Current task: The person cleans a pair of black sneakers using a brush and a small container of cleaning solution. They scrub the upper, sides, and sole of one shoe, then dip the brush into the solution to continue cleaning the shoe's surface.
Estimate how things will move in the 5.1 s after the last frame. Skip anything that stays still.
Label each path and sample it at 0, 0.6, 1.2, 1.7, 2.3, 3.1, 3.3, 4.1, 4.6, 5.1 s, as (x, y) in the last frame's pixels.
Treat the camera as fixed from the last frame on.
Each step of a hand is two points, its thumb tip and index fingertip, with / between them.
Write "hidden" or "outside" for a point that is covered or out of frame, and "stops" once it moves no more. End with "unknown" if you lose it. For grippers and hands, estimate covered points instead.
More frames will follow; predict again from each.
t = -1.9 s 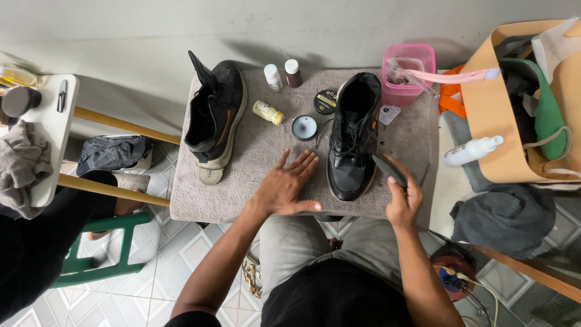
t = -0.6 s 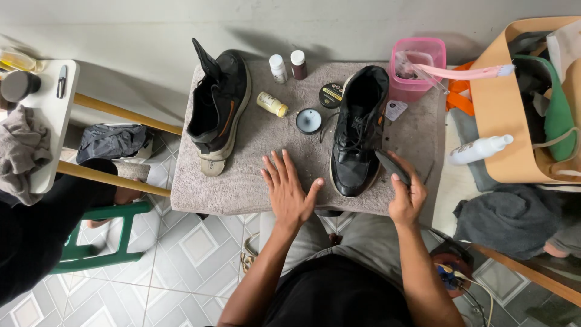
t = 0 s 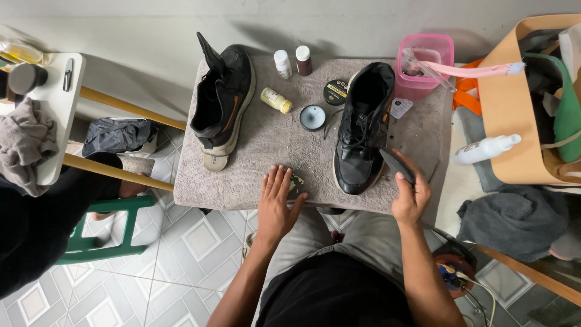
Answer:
round dark sponge pad: (397, 166) (397, 164) (396, 165) (397, 164) (398, 167) (397, 165) (376, 182) (381, 179) (382, 184) (387, 186)
left hand: (308, 195)/(290, 170) (297, 181)/(299, 171) (286, 177)/(289, 173) (228, 242)/(224, 238) (242, 271)/(237, 267) (249, 270)/(246, 282) (251, 235)/(249, 234) (318, 200)/(294, 154) (302, 200)/(254, 172) (344, 203)/(302, 159)
right hand: (398, 171)/(397, 156) (398, 170)/(399, 154) (398, 170)/(397, 154) (398, 170)/(401, 156) (400, 175)/(404, 158) (398, 175)/(399, 155) (379, 188)/(377, 171) (383, 186)/(382, 170) (384, 190)/(384, 174) (390, 192)/(389, 175)

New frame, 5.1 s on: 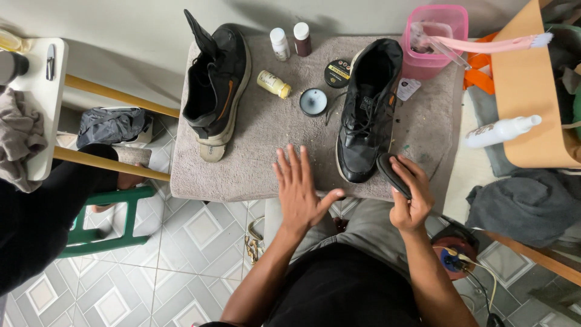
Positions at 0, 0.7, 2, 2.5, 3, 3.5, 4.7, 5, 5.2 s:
left hand: (347, 193)/(301, 148) (333, 209)/(304, 154) (316, 200)/(303, 148) (305, 182)/(313, 170) (307, 177)/(308, 176) (297, 167)/(302, 166) (302, 178)/(304, 178) (297, 185)/(301, 179) (297, 183)/(301, 176)

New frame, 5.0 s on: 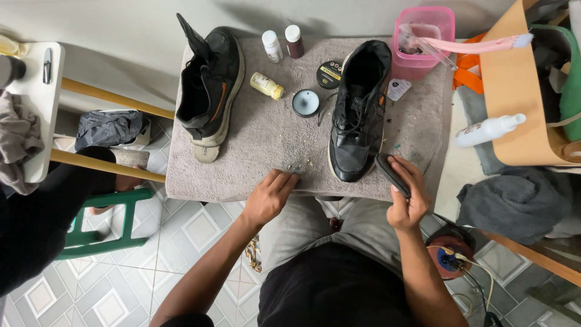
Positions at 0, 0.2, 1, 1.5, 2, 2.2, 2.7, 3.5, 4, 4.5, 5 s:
round dark sponge pad: (392, 175) (393, 175) (395, 176) (393, 175) (398, 173) (397, 173) (395, 172) (374, 176) (392, 182) (399, 131) (379, 170)
left hand: (292, 185)/(296, 178) (292, 183)/(296, 176) (292, 180)/(293, 174) (220, 220)/(221, 219) (243, 255)/(244, 255) (246, 263)/(248, 261) (253, 267)/(243, 264) (238, 262)/(235, 243) (278, 238)/(279, 217) (297, 183)/(285, 149) (271, 219)/(249, 190)
right hand: (395, 180)/(394, 164) (395, 181)/(393, 164) (397, 181)/(397, 164) (395, 181)/(396, 164) (400, 183)/(402, 164) (398, 182)/(401, 164) (396, 183)/(400, 163) (377, 182)/(372, 165) (393, 186)/(386, 168) (401, 139)/(404, 114) (383, 178)/(381, 154)

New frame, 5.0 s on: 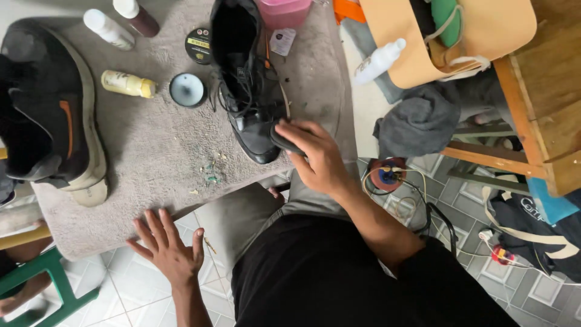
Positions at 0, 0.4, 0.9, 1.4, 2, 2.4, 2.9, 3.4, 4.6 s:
round dark sponge pad: (285, 142) (280, 160) (283, 174) (299, 144) (278, 187) (289, 173) (331, 147) (299, 57) (238, 186)
black sneaker with orange stripe: (247, 77) (247, 77) (247, 77) (247, 77) (247, 77) (247, 77) (247, 86) (212, 80) (221, 83)
left hand: (201, 230)/(161, 211) (163, 268)/(172, 262) (146, 254)/(130, 258) (174, 233)/(135, 217) (184, 226)/(146, 206) (224, 202)/(160, 171) (254, 66)/(242, 47) (180, 55)/(181, 66) (172, 53)/(179, 66)
right hand: (293, 147)/(279, 125) (291, 165)/(273, 147) (289, 177)/(272, 161) (300, 149)/(295, 130) (279, 187)/(267, 175) (285, 172)/(273, 168) (332, 150)/(326, 137) (297, 62)/(289, 37) (255, 185)/(218, 185)

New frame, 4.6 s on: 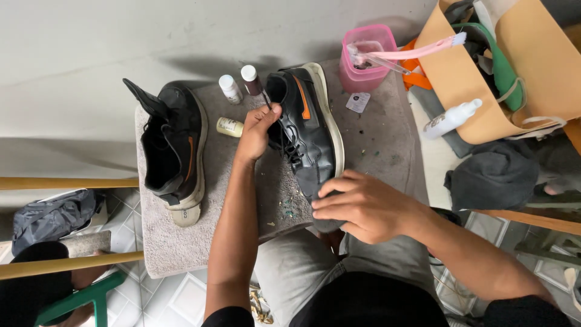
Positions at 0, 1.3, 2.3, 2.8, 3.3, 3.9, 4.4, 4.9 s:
round dark sponge pad: (329, 218) (355, 143) (327, 234) (333, 90) (360, 112) (332, 114) (353, 193) (348, 191)
black sneaker with orange stripe: (307, 134) (304, 133) (306, 133) (308, 135) (310, 134) (310, 134) (311, 135) (321, 133)
left hand: (275, 109)/(278, 119) (278, 107)/(267, 122) (278, 109)/(284, 113) (281, 108)/(288, 113) (283, 108)/(290, 113) (283, 107)/(290, 113) (285, 109)/(290, 111) (288, 131)/(291, 116)
right hand: (343, 220)/(313, 215) (362, 157)/(343, 140) (342, 250)/(314, 242) (340, 95)/(326, 80) (365, 116)/(349, 104) (334, 121)/(324, 104) (362, 196)/(339, 185) (356, 204)/(337, 201)

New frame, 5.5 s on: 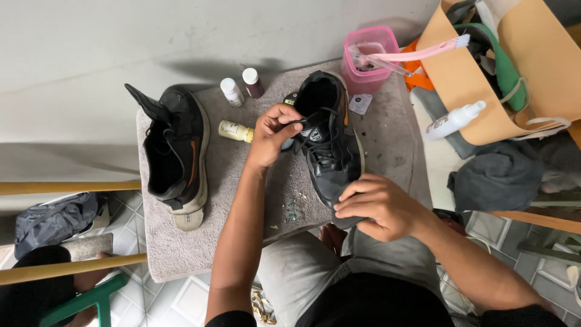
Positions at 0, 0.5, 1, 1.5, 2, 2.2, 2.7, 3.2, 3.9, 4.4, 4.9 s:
round dark sponge pad: (349, 214) (337, 191) (354, 183) (338, 137) (336, 151) (344, 181) (335, 176) (337, 140) (413, 146) (287, 151) (281, 154)
left hand: (302, 127)/(299, 118) (303, 125)/(299, 117) (305, 127)/(302, 116) (301, 125)/(302, 115) (305, 126)/(301, 115) (303, 125)/(299, 116) (303, 126)/(299, 117) (306, 128)/(306, 116) (256, 112)/(274, 96) (279, 162)/(278, 125) (273, 161)/(278, 129)
right hand: (354, 217)/(337, 217) (338, 208)/(319, 201) (354, 205)/(336, 188) (334, 155)/(319, 140) (341, 175)/(320, 162) (350, 198)/(324, 189) (339, 186)/(317, 177) (332, 160)/(320, 142) (433, 150)/(416, 139) (292, 160)/(280, 146) (290, 154)/(283, 152)

